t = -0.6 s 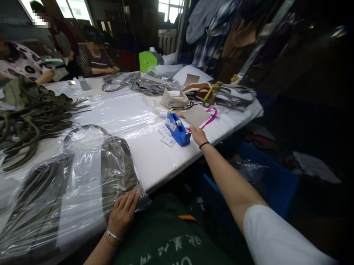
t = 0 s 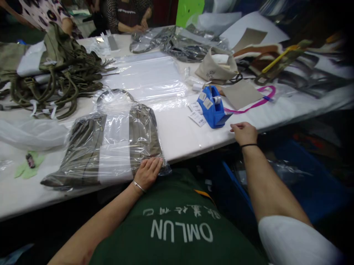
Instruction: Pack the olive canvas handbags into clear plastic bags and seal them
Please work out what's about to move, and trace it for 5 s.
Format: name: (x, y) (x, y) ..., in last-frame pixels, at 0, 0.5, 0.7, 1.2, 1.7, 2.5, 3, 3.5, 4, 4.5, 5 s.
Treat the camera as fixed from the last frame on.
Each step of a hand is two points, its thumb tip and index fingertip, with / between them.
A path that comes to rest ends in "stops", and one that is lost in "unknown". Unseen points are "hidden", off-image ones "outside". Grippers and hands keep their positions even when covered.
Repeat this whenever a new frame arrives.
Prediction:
olive handbag in clear plastic bag: (112, 147) (112, 146) (111, 146) (106, 146) (121, 147) (119, 151) (150, 148) (152, 151) (153, 152) stops
piece of clear tape: (230, 131) (159, 156) (161, 154) hidden hidden hidden hidden hidden hidden hidden hidden
left hand: (157, 169)/(162, 161) (158, 169)/(163, 161) (156, 168)/(162, 160) (141, 152)/(146, 143) (165, 165)/(167, 155) unknown
right hand: (232, 127)/(234, 129) (156, 157)/(165, 155) (160, 156)/(163, 153) (149, 144)/(145, 144) (168, 144)/(162, 148) (155, 138)/(157, 133) (187, 137)/(185, 132) (174, 119)/(183, 112) (176, 119)/(180, 117) stops

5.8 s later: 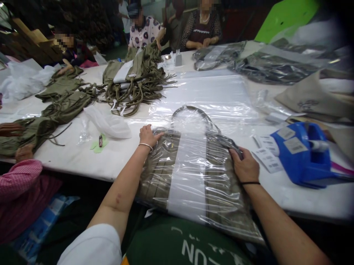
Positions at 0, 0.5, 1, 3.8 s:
olive handbag in clear plastic bag: (190, 174) (186, 175) (185, 173) outside
left hand: (161, 133)/(152, 127) (162, 134)/(156, 136) unknown
right hand: (231, 149)/(236, 148) (230, 146)/(234, 144) (227, 138)/(223, 146) (306, 218)/(285, 200)

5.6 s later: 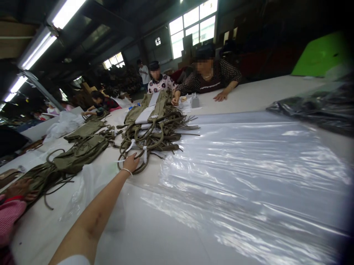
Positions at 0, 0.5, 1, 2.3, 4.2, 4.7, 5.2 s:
olive canvas handbag with white band: (148, 112) (147, 111) (146, 124) hidden outside outside outside
left hand: (138, 157)/(138, 154) (146, 137)/(144, 136) (116, 109)/(118, 109) outside (171, 237)/(174, 218) (169, 244)/(172, 220) unknown

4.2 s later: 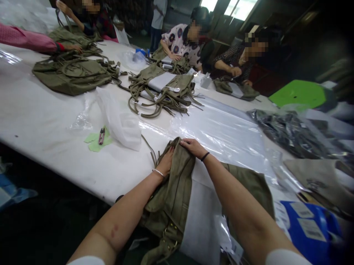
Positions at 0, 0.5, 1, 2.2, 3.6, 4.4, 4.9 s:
olive canvas handbag with white band: (202, 206) (205, 204) (207, 211) (212, 211) (210, 205) (207, 208) (191, 205)
right hand: (181, 144)/(181, 148) (183, 146)/(181, 150) (175, 142)/(178, 149) (173, 141)/(175, 147) (173, 141)/(171, 142) (174, 142)/(172, 142) (221, 156)/(218, 149)

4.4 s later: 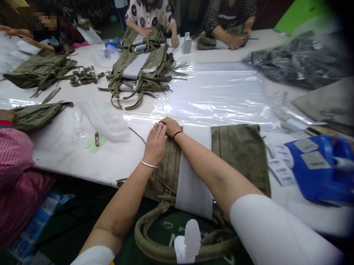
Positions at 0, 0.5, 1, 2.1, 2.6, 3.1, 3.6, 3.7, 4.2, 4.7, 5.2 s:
olive canvas handbag with white band: (198, 169) (189, 172) (189, 168) (193, 169) stops
left hand: (164, 139)/(164, 128) (161, 139)/(159, 130) (159, 139)/(157, 130) (160, 140)/(158, 131) (168, 132)/(165, 122) stops
right hand: (159, 122)/(159, 123) (197, 120)/(195, 114) (247, 149)/(241, 150) (228, 136)/(233, 126) (227, 138)/(234, 130) (220, 183)/(228, 180) (228, 198)/(229, 180) (222, 199)/(227, 181) (241, 208)/(240, 193) (219, 194)/(227, 185) (225, 179)/(226, 176)

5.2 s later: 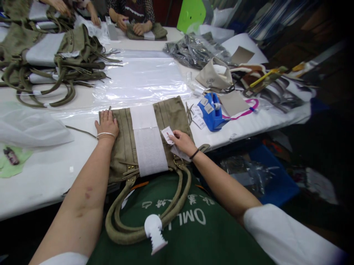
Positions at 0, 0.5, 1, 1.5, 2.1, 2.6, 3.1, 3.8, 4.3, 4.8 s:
empty clear plastic bag: (141, 79) (141, 79) (141, 79) (141, 79) (141, 79) (141, 79) (141, 79) (152, 82) stops
left hand: (116, 119)/(111, 110) (116, 119)/(111, 110) (116, 119)/(111, 110) (115, 119)/(111, 110) (113, 121)/(108, 113) (114, 118)/(109, 109) (114, 113)/(112, 111) (136, 91)/(136, 94) (141, 94)/(140, 96) (146, 80)/(145, 83)
right hand: (170, 136)/(171, 135) (181, 155)/(183, 155) (173, 139)/(172, 130) (174, 126)/(169, 119) (168, 111)/(173, 103) (164, 105)/(167, 97) (164, 108)/(168, 102) stops

